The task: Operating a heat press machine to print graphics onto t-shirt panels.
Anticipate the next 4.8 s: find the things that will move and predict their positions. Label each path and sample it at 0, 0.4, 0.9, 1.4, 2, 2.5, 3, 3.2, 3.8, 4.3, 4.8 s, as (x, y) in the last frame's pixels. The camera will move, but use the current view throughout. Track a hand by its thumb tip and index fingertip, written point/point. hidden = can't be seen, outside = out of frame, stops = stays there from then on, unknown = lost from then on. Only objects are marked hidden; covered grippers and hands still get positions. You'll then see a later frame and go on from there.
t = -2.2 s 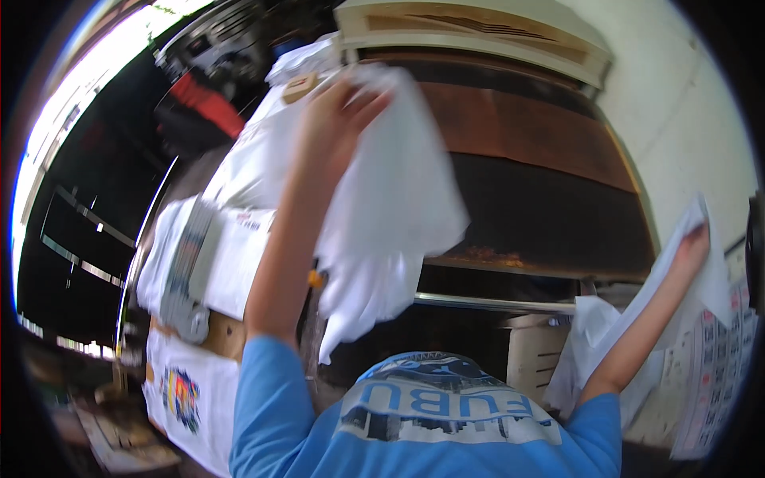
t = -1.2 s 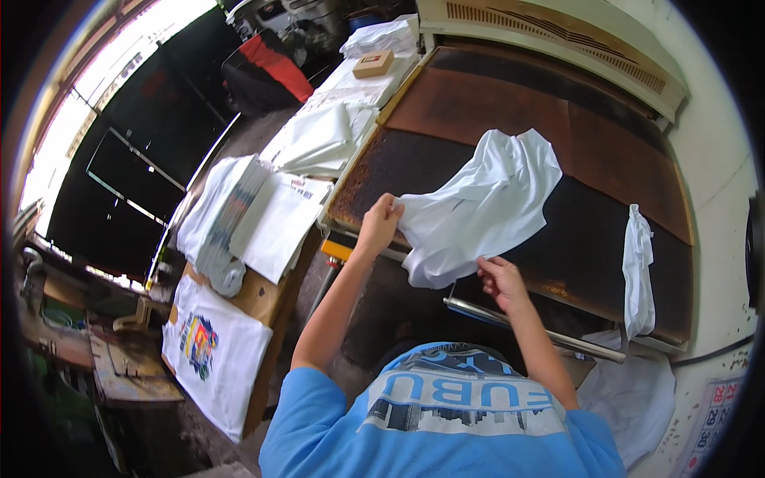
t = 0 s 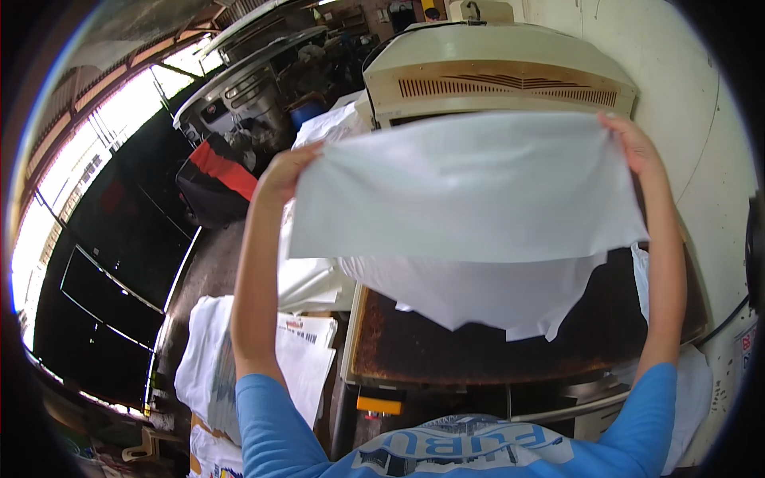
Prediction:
white t-shirt panel: (466, 209) (456, 105) (475, 203) (480, 219) (490, 238) stops
white t-shirt panel: (641, 277) (641, 277) (641, 277) (641, 277) (641, 277) (641, 277) (641, 277) (641, 277) (608, 299) (630, 297) (613, 241)
left hand: (323, 148)/(325, 139) (331, 106)/(318, 87) (393, 222)/(385, 209) (386, 269)/(385, 259) (370, 302)/(365, 292) (467, 367)/(471, 359) (626, 387)/(624, 380) (646, 366)/(636, 367) (650, 354)/(643, 353) (672, 262)/(676, 260) (684, 198)/(670, 172)
right hand: (609, 114)/(601, 114) (594, 89)/(587, 87) (567, 203)/(567, 209) (579, 266)/(580, 271) (609, 300)/(613, 304) (630, 378)/(631, 380) (670, 369)/(671, 368) (658, 357)/(661, 351) (665, 345)/(668, 343) (733, 297)/(727, 293) unknown

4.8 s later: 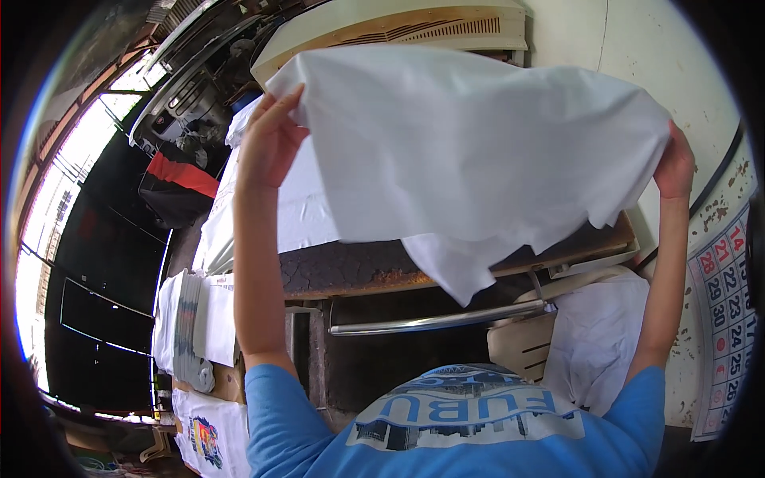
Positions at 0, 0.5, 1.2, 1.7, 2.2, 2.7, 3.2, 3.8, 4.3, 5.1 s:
white t-shirt panel: (472, 155) (452, 102) (466, 45) (492, 132) (494, 141) (501, 147) (495, 145) (475, 57) (474, 58) (493, 141)
left hand: (291, 90)/(302, 73) (236, 52)/(240, 44) (369, 49)/(353, 37) (424, 157)/(413, 147) (426, 192)/(426, 189) (427, 204)/(425, 200) (428, 204)/(428, 201) (341, 23)/(335, 15) (361, 74)/(359, 68) (418, 199)/(420, 197)
right hand: (679, 124)/(659, 109) (674, 46)/(662, 37) (578, 28)/(571, 28) (571, 133)/(569, 135) (587, 166)/(595, 173) (595, 174)/(599, 177) (594, 175)/(600, 182) (583, 12)/(577, 13) (578, 50)/(573, 53) (592, 164)/(598, 173)

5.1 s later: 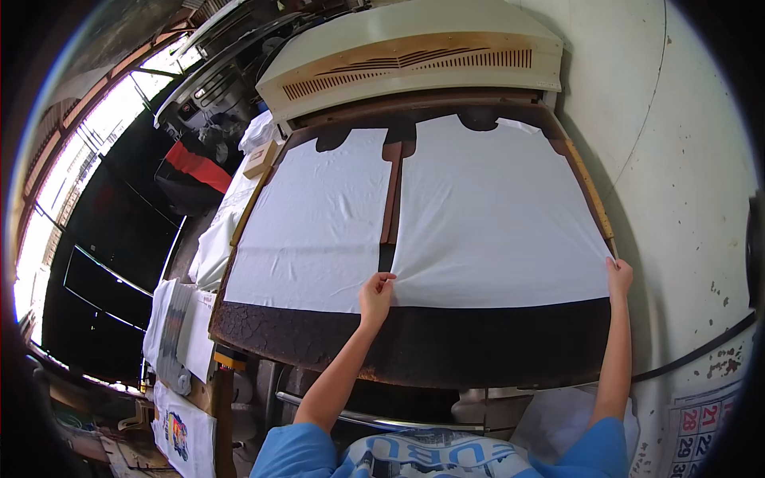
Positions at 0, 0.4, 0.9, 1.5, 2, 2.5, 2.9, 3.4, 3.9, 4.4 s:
white t-shirt panel: (496, 217) (499, 227) (481, 222) (487, 215) stops
printed transfer paper sheet: (196, 338) (196, 338) (196, 338) (196, 344) (203, 342) (172, 354) (133, 334) (177, 243) (295, 207) (308, 200)
left hand: (390, 281)/(394, 277) (393, 295)/(397, 292) (377, 302)/(378, 298) (212, 371)/(211, 377) (215, 373)/(215, 379) (166, 361)/(168, 362) (121, 338)/(120, 334) (167, 257)/(164, 250) (271, 238)/(272, 233) (277, 230)/(278, 224)
right hand: (609, 258)/(614, 270) (613, 271)/(619, 279) (614, 259)/(617, 252) (403, 276)/(407, 267) (245, 319)/(245, 317) (210, 344)/(214, 343) (189, 321)/(189, 332) (221, 205)/(247, 206) (340, 235)/(346, 228) (348, 224)/(356, 218)

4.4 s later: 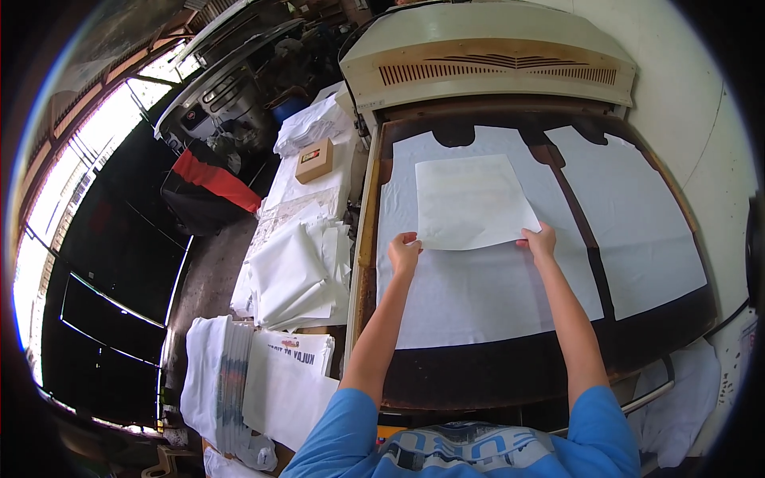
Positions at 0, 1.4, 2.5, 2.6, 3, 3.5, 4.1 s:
printed transfer paper sheet: (287, 394) (283, 400) (416, 375) (485, 358) (657, 227) (648, 223) (632, 199)
left hand: (418, 242)/(414, 235) (299, 419)/(289, 420) (443, 461)/(450, 460) (507, 449)/(531, 446) (657, 295)/(668, 284) (626, 244)/(616, 231) (604, 225)/(596, 220)
right hand: (526, 231)/(528, 224) (613, 262)/(614, 257) (494, 336)/(445, 332) (568, 311)/(505, 298) (676, 258)/(667, 247) (674, 249)/(672, 248) (663, 225)/(661, 216)

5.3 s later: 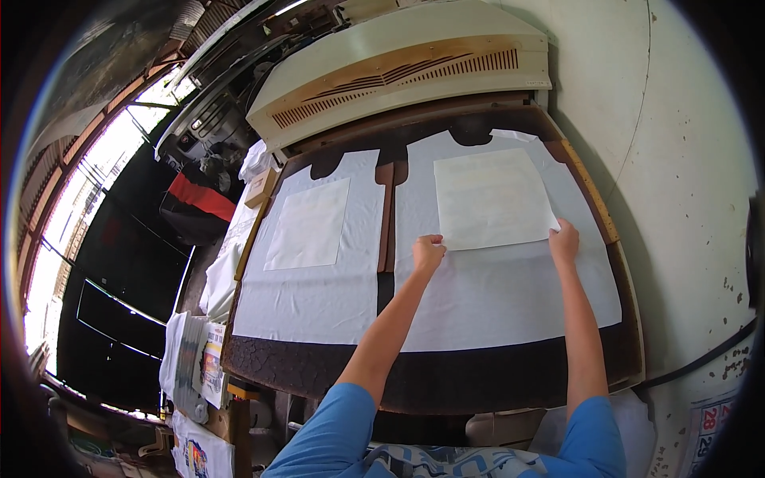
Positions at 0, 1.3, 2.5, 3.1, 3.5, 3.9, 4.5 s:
printed transfer paper sheet: (493, 200) (462, 189) (462, 189) (462, 189) (462, 189) (462, 189) hidden
sliding heat press tray with metal handle: (406, 263) (406, 263) (360, 293) (377, 238) (382, 210) (376, 195) (366, 159)
left hand: (441, 248)/(439, 237) (426, 315)/(426, 296) (344, 414)/(341, 411) (345, 359)/(343, 355) (284, 336)/(280, 328) (251, 409)/(253, 410) (257, 408)/(263, 413)
right hand: (552, 229)/(559, 219) (543, 257)/(539, 247) (379, 428)/(391, 431) (405, 361)/(410, 366) (404, 295)/(413, 302) (365, 253)/(370, 248) (365, 206)/(373, 200)

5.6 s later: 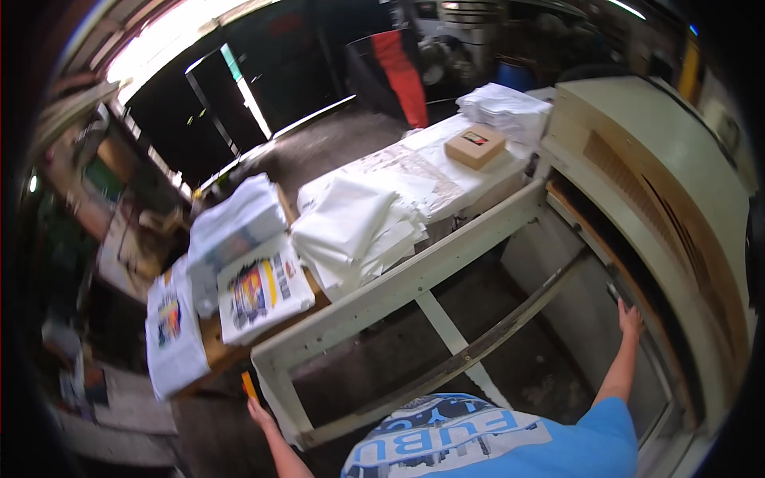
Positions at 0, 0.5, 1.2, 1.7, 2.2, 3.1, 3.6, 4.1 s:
sliding heat press tray with metal handle: (633, 281) (588, 236) (588, 236) (588, 236) (588, 236) (588, 236) (588, 236) (632, 271)
left hand: (250, 393)/(253, 389) (247, 398)/(258, 387) (245, 393)/(257, 387) (245, 390)/(255, 387) (245, 395)/(257, 393) (246, 396)/(253, 396) (240, 399)/(248, 399) (233, 401)/(231, 401)
right hand: (622, 302)/(635, 310) (604, 237)/(611, 238) (644, 286)/(660, 292) (646, 286)/(661, 286) (630, 284)/(644, 279) (538, 271)/(543, 258) (604, 263)/(616, 247) (632, 273)/(644, 274)

